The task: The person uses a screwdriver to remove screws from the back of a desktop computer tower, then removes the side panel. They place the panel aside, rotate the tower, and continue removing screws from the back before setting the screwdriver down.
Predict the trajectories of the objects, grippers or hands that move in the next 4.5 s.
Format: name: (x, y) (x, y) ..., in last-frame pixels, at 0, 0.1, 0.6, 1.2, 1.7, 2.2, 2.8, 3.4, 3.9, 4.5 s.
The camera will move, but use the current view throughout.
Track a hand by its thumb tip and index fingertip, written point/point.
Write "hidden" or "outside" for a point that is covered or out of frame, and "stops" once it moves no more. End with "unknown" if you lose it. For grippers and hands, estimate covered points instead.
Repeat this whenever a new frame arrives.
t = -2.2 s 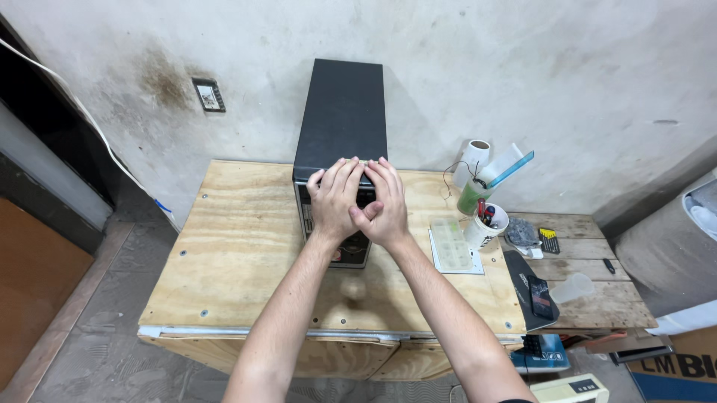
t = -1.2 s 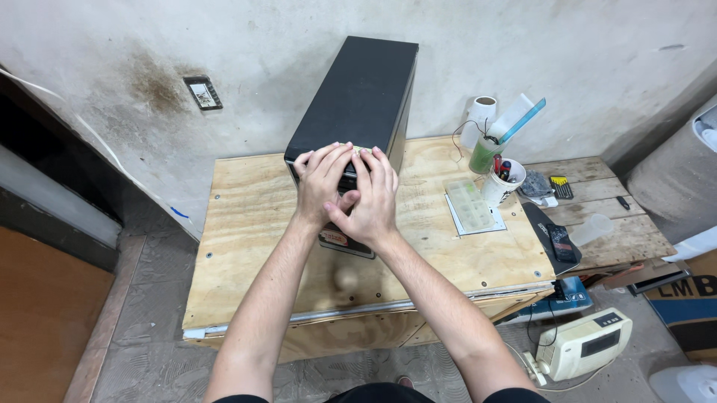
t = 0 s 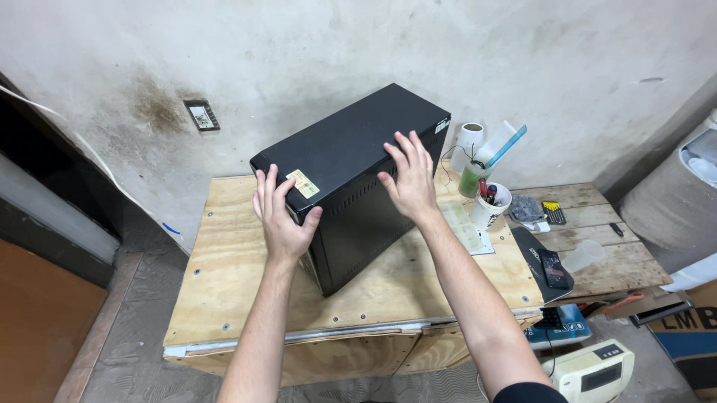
black desktop computer tower: (354, 179) (359, 182) (361, 178) (350, 172) (343, 172) (343, 168) (316, 170) (262, 165) stops
left hand: (324, 210)/(299, 181) (334, 211)/(300, 185) (339, 212)/(288, 191) (279, 173)/(249, 164) (280, 154)/(265, 148) (408, 243)/(365, 201) (361, 236)/(330, 206) (274, 225)/(237, 188) (266, 224)/(231, 184) (332, 256)/(334, 255)
right hand: (379, 173)/(388, 142) (395, 165)/(404, 136) (421, 142)/(434, 121) (403, 173)/(427, 152) (359, 218)/(382, 185) (420, 214)/(450, 189) (371, 223)/(407, 184) (305, 228)/(336, 182) (292, 229)/(326, 182) (355, 249)/(352, 247)

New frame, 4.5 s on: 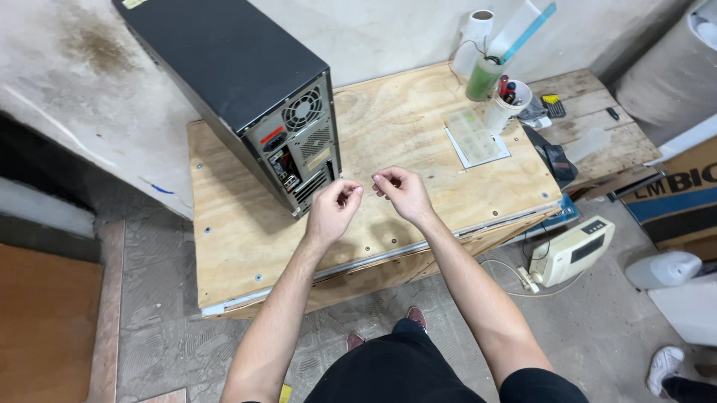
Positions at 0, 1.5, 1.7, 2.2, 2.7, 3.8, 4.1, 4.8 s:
red-handled screwdriver: hidden (514, 71) (513, 76) (424, 149) (356, 194) (340, 214) (330, 207) (325, 207)
left hand: (359, 189)/(361, 187) (453, 133)/(455, 133) (449, 130)/(451, 131) (391, 157)/(390, 152) (295, 184)/(297, 180) (274, 183)/(276, 176) (274, 170)/(276, 163) (278, 160)/(281, 154)
right hand: (376, 177)/(372, 176) (506, 75)/(509, 64) (513, 70)/(508, 63) (447, 139)/(444, 135) (394, 200)/(384, 188) (376, 241)/(368, 230) (362, 241)/(355, 231) (350, 243)/(346, 233)

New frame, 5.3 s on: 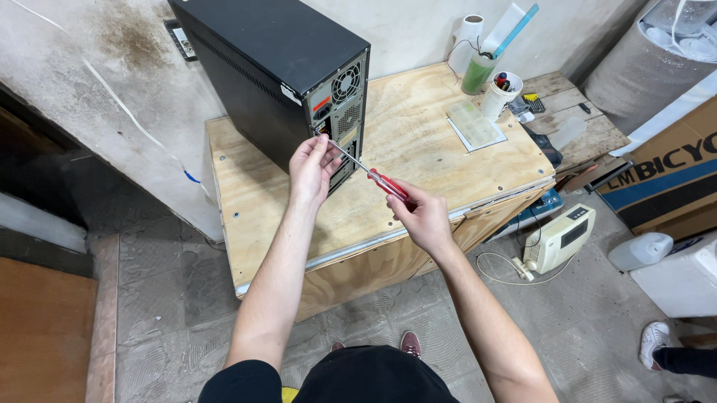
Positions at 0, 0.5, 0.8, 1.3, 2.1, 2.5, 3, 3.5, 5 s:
red-handled screwdriver: (365, 169) (365, 164) (363, 165) (366, 163) (368, 170) (379, 172) (394, 174) (405, 175) (424, 168)
left hand: (322, 137)/(325, 137) (343, 147)/(347, 147) (344, 149)/(347, 143) (351, 151)/(354, 153) (350, 152)/(352, 149) (332, 141)/(344, 143) (313, 119)/(319, 129) (316, 130)/(325, 129) (310, 125)/(320, 128)
right hand: (386, 199)/(387, 182) (389, 197)/(400, 168) (399, 184)/(395, 174) (394, 192)/(392, 177) (396, 190)/(392, 178) (406, 188)/(404, 177) (426, 188)/(424, 181) (438, 192)/(435, 184) (459, 183)/(455, 175)

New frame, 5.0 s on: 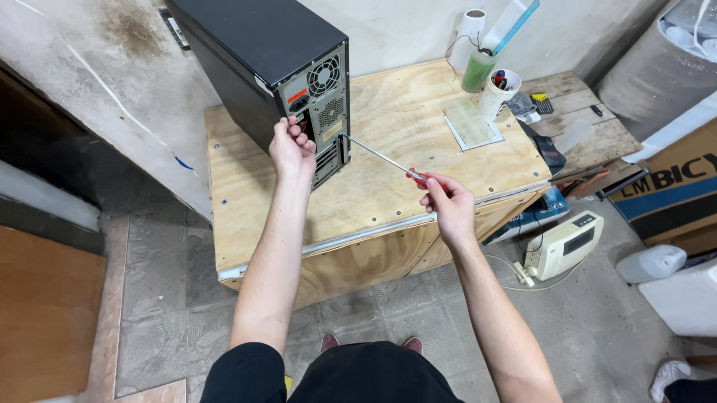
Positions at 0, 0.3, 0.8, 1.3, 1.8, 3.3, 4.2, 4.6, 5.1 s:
red-handled screwdriver: (395, 165) (420, 160) (400, 151) (391, 145) (449, 152) (502, 143) (491, 118) (487, 122) (488, 132)
left hand: (284, 117)/(295, 120) (285, 115)/(297, 119) (280, 118)/(289, 118) (292, 119)/(300, 122) (411, 158)/(412, 153) (468, 146)/(467, 143) (465, 143)/(462, 141) (467, 140)/(465, 139) (475, 162)/(473, 161)
right hand: (429, 181)/(426, 173) (454, 175)/(450, 167) (437, 161)/(432, 154) (425, 153)/(420, 147) (471, 180)/(468, 175) (508, 166)/(506, 157) (499, 142)/(495, 133) (495, 145)/(492, 134) (497, 155)/(494, 145)

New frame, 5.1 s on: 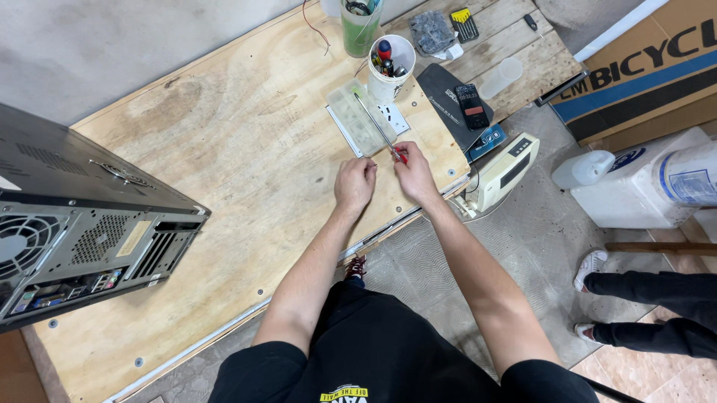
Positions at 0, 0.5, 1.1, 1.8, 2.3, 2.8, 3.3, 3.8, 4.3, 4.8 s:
red-handled screwdriver: (383, 133) (389, 145) (389, 157) (404, 174) (405, 170) (403, 167) (397, 169) (350, 216) (255, 271) (229, 287)
left hand: (377, 169)/(374, 167) (377, 166)/(374, 164) (370, 173)/(367, 169) (366, 166)/(363, 165) (376, 165)/(374, 165) (376, 164)/(375, 164) (375, 165)/(374, 161) (318, 195)/(320, 184) (218, 255)/(215, 251) (179, 274)/(177, 265)
right hand: (399, 166)/(394, 149) (402, 174)/(400, 158) (401, 190)/(400, 172) (419, 206)/(415, 187) (421, 203)/(416, 186) (419, 199)/(414, 182) (416, 204)/(409, 187) (374, 245)/(361, 226) (290, 293)/(285, 279) (260, 299)/(257, 294)

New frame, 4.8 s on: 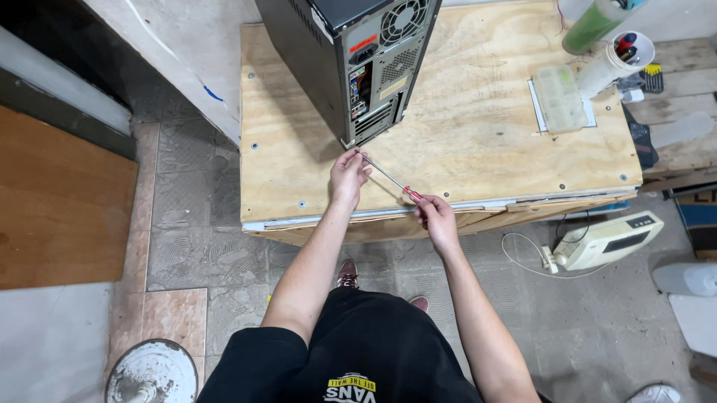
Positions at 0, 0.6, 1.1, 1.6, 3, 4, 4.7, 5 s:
left hand: (361, 155)/(359, 149) (360, 146)/(359, 142) (369, 150)/(367, 150) (374, 155)/(374, 153) (376, 161)/(374, 154) (374, 159)/(371, 152) (358, 140)/(353, 144) (356, 137)/(357, 140)
right hand: (421, 200)/(416, 197) (410, 202)/(403, 202) (406, 203)/(408, 195) (414, 196)/(400, 203) (411, 193)/(407, 195) (395, 202)/(402, 192) stops

